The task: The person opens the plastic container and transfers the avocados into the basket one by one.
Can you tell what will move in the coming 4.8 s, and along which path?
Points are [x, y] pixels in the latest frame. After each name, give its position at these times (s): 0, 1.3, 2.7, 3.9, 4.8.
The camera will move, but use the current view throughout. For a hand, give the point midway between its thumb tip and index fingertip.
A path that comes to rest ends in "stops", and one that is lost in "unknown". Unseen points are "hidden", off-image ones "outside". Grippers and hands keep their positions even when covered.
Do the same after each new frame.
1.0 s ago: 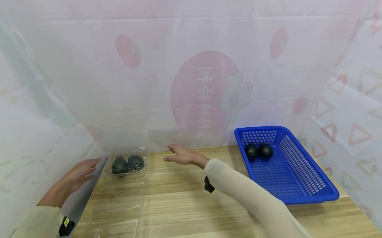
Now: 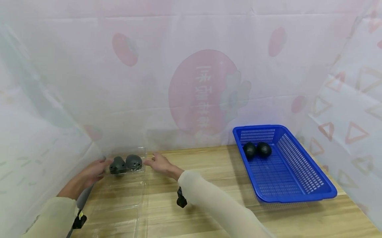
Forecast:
clear plastic clamshell container: [126, 163] [128, 161] [159, 160] [187, 178] [198, 184]
dark green avocado: [134, 162] [135, 161] [166, 158] [194, 175] [204, 183]
dark green avocado: [118, 166] [119, 165] [150, 163] [177, 180] [188, 188]
left hand: [106, 158] [106, 160] [137, 163] [164, 180] [174, 188]
right hand: [144, 156] [141, 157] [174, 153] [203, 172] [214, 180]

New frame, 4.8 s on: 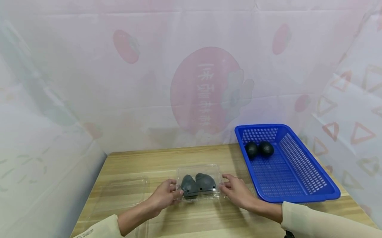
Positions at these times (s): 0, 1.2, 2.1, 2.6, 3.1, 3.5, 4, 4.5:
left hand: [175, 187] [175, 173] [206, 187] [216, 195] stops
right hand: [215, 180] [217, 181] [218, 198] stops

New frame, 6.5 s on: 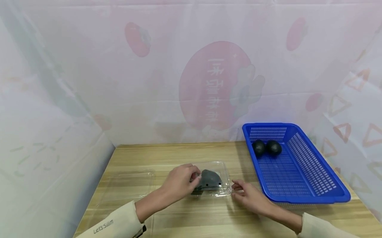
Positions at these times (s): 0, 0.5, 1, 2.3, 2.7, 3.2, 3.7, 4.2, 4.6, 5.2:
left hand: [196, 177] [178, 176] [177, 187] [181, 198] [181, 197] [181, 197] [180, 197] [180, 199] [179, 201] [180, 186]
right hand: [226, 187] [218, 182] [199, 185] [183, 193] [182, 194] [183, 193] [183, 193] [185, 192] [191, 188] [193, 181]

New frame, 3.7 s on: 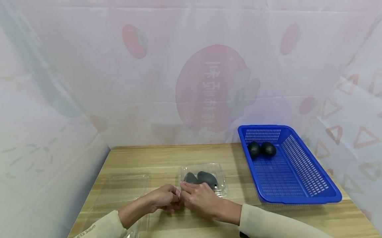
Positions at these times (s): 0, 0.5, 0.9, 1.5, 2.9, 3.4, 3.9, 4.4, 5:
left hand: [176, 199] [176, 201] [175, 203] [176, 188] [184, 184] stops
right hand: [179, 195] [181, 194] [187, 190] [189, 183] [195, 148] [196, 138] [197, 136] [198, 141] [198, 149]

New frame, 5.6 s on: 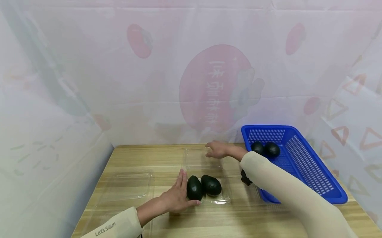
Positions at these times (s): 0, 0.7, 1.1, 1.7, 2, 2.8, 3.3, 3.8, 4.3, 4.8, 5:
right hand: [200, 150] [197, 158] [197, 165] [202, 178] [203, 182] [202, 188] [203, 191] [203, 191] [203, 190] [203, 187] [204, 186]

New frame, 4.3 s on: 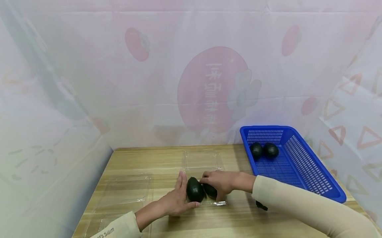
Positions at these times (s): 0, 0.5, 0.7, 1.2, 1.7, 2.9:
dark green avocado: [211, 190] [211, 186] [212, 185] [211, 181] [212, 175] hidden
right hand: [202, 192] [202, 188] [203, 187] [202, 183] [202, 177] unknown

